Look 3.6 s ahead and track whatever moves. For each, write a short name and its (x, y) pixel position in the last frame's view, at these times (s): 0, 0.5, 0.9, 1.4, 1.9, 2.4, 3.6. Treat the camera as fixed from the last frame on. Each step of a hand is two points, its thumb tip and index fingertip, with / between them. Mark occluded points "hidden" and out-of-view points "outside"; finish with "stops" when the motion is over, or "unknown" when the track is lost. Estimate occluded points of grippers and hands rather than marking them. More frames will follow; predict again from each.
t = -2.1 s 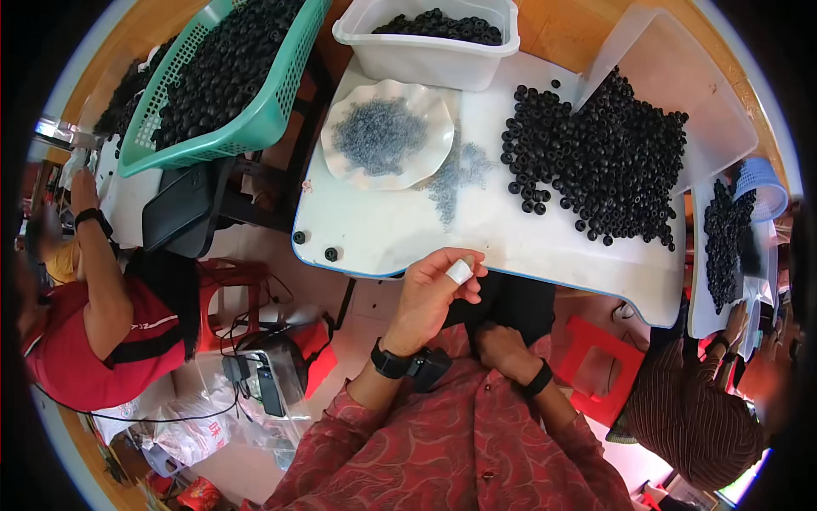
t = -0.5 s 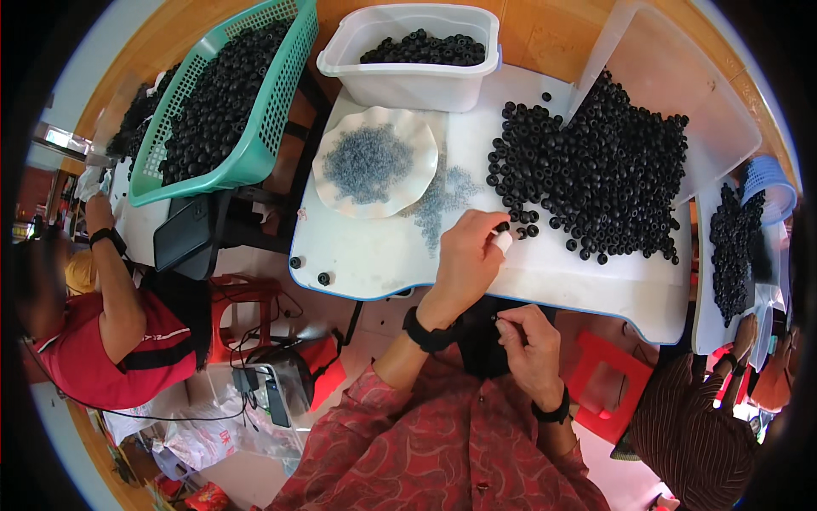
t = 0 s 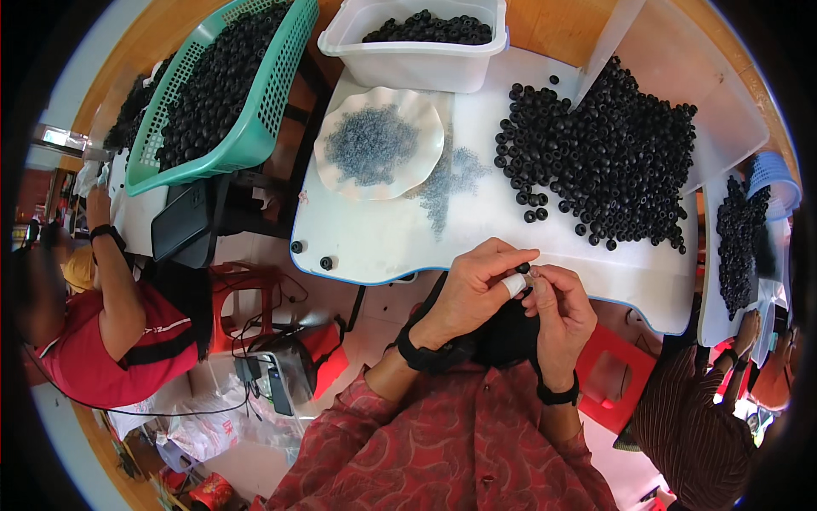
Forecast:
black plastic ring bead: (523, 267) (520, 267) (519, 270) (515, 272) (514, 278) stops
left hand: (516, 277)/(535, 253) (517, 279)/(524, 255) (514, 279)/(525, 254) (511, 278)/(522, 259) (511, 286)/(520, 266) stops
right hand: (541, 282)/(541, 270) (544, 281)/(543, 271) (544, 281)/(541, 270) (528, 287)/(530, 276) (526, 290)/(529, 280) (520, 291)/(525, 286) (581, 234)/(587, 218)

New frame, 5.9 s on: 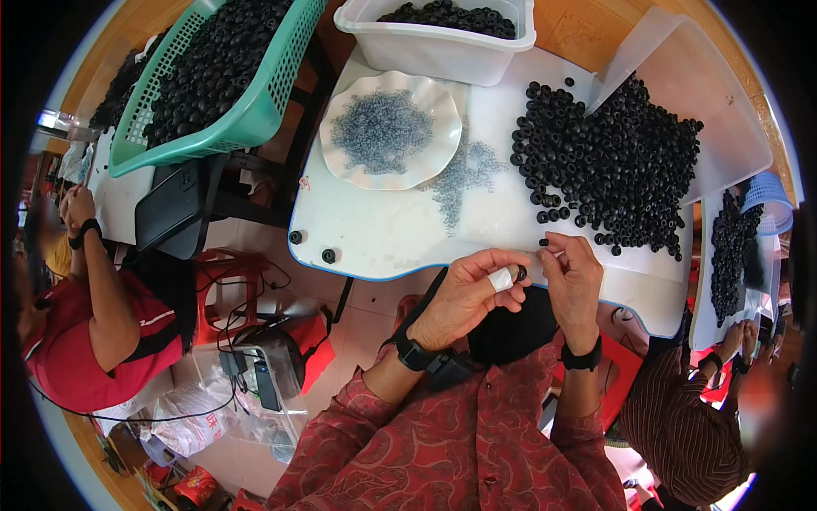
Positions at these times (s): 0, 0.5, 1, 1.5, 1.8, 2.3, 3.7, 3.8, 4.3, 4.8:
small black plastic insert: (544, 243) (548, 251) (538, 259) (540, 256) (542, 255) (539, 263) stops
right hand: (546, 253)/(549, 239) (546, 256)/(550, 245) (541, 266)/(538, 249) (546, 262)/(542, 244) (548, 260)/(555, 234) (546, 270)/(558, 239) stops

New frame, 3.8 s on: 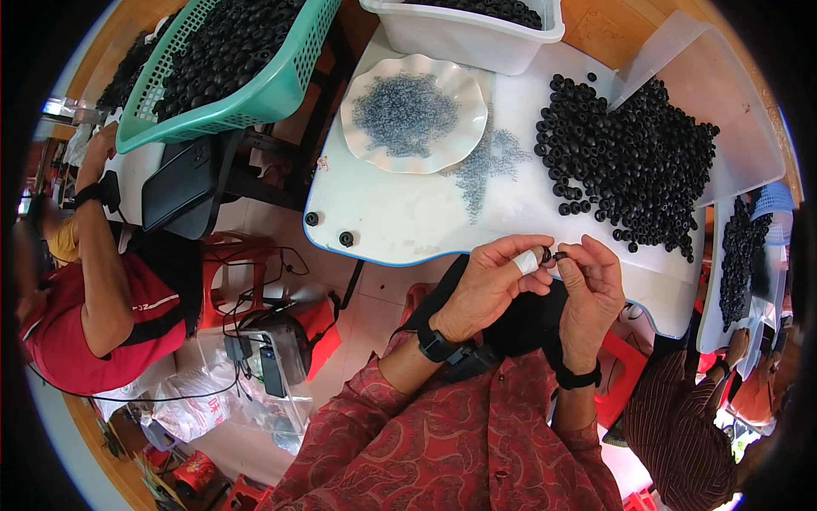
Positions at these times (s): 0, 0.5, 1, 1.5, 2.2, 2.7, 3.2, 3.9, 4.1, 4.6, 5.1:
small black plastic insert: (560, 255) (555, 254) (556, 253) (555, 260) (551, 266) (547, 265) (545, 265) hidden hidden hidden hidden
left hand: (532, 254)/(549, 239) (534, 253)/(550, 238) (533, 251)/(550, 239) (534, 257)/(549, 243) (531, 256)/(546, 251) (529, 255)/(543, 248) (529, 258)/(542, 248) (536, 262)/(540, 256) (536, 264)/(540, 258) (535, 262)/(546, 258) (533, 266)/(546, 254)
right hand: (567, 262)/(585, 238) (560, 260)/(579, 238) (562, 259)/(579, 240) (558, 268)/(576, 249) (555, 274)/(569, 253) (551, 274)/(565, 254) (550, 271)/(567, 240) (542, 276)/(578, 218) (542, 274)/(578, 219) (542, 275)/(584, 229) (540, 275)/(578, 234)

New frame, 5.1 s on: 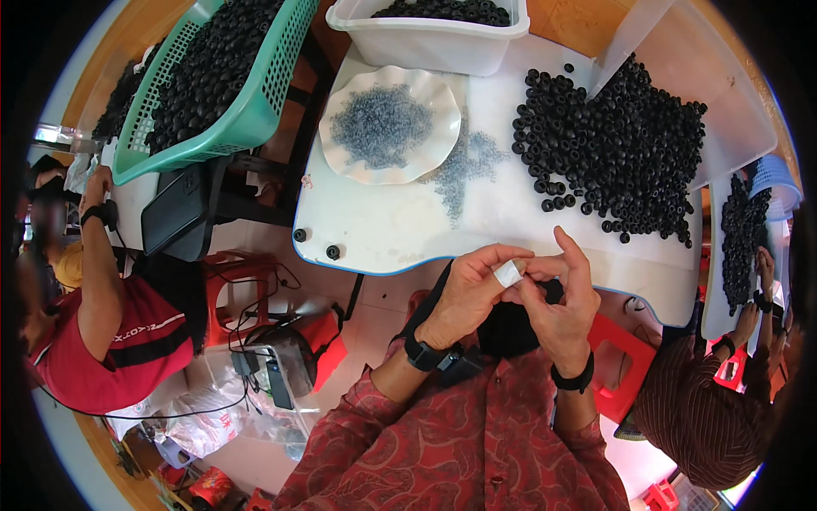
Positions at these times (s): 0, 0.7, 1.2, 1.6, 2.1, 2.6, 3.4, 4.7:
black plastic ring bead: hidden (497, 255) (498, 263) (505, 264) (512, 263) (519, 261) (520, 258) (503, 263)
left hand: (518, 266)/(531, 253) (479, 253)/(506, 242) (482, 262)/(506, 255) (495, 269)/(510, 251) (508, 276)/(518, 247) (515, 269)/(524, 247) (515, 271)/(526, 245) (488, 261)/(513, 248)
right hand: (526, 275)/(559, 230) (532, 276)/(550, 245) (527, 280)/(530, 256) (515, 282)/(520, 269) (517, 283)/(521, 272) (523, 279)/(526, 267) stops

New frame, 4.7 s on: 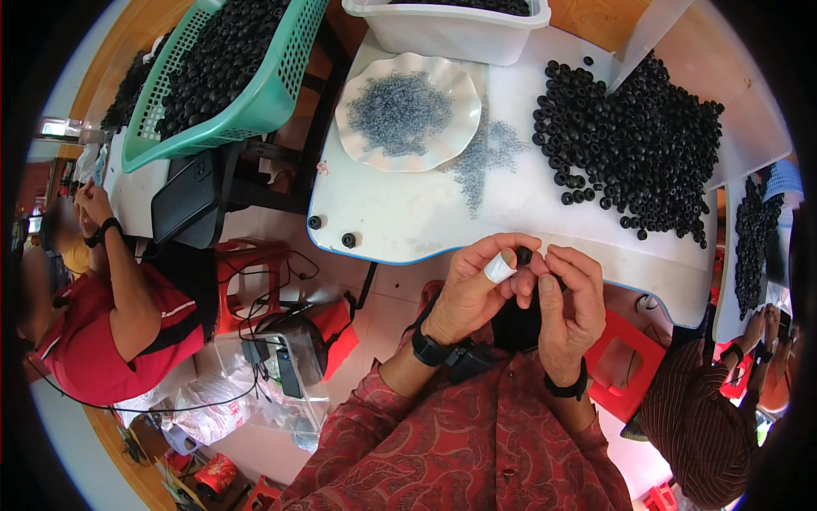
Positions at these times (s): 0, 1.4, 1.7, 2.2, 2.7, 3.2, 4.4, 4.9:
left hand: (508, 253)/(533, 241) (522, 277)/(540, 255) (526, 272)/(542, 253) (530, 269)/(543, 253) (530, 267)/(543, 253) (515, 259)/(533, 253) (491, 250)/(522, 241) (498, 254)/(528, 242)
right hand: (545, 277)/(551, 259) (541, 281)/(533, 265) (544, 271)/(538, 261) (543, 270)/(536, 259) (543, 269)/(538, 258) (535, 271)/(534, 246) (525, 284)/(545, 236) (533, 278)/(548, 241)

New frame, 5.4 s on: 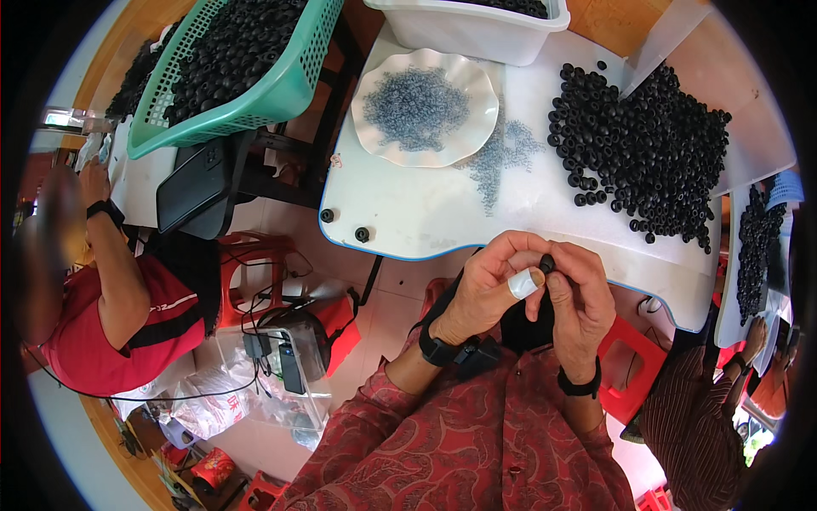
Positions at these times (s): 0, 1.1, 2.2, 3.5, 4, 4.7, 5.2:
left hand: (536, 273)/(544, 241) (541, 274)/(555, 257) (551, 277)/(557, 246) (512, 5)/(518, 5) (550, 206)/(557, 193) (567, 230)/(573, 210) (577, 214)/(573, 197)
right hand: (554, 274)/(556, 254) (524, 274)/(545, 239) (565, 278)/(563, 261) (569, 290)/(567, 282) (618, 225)/(618, 210) (611, 206)/(614, 195) (608, 206)/(611, 194)

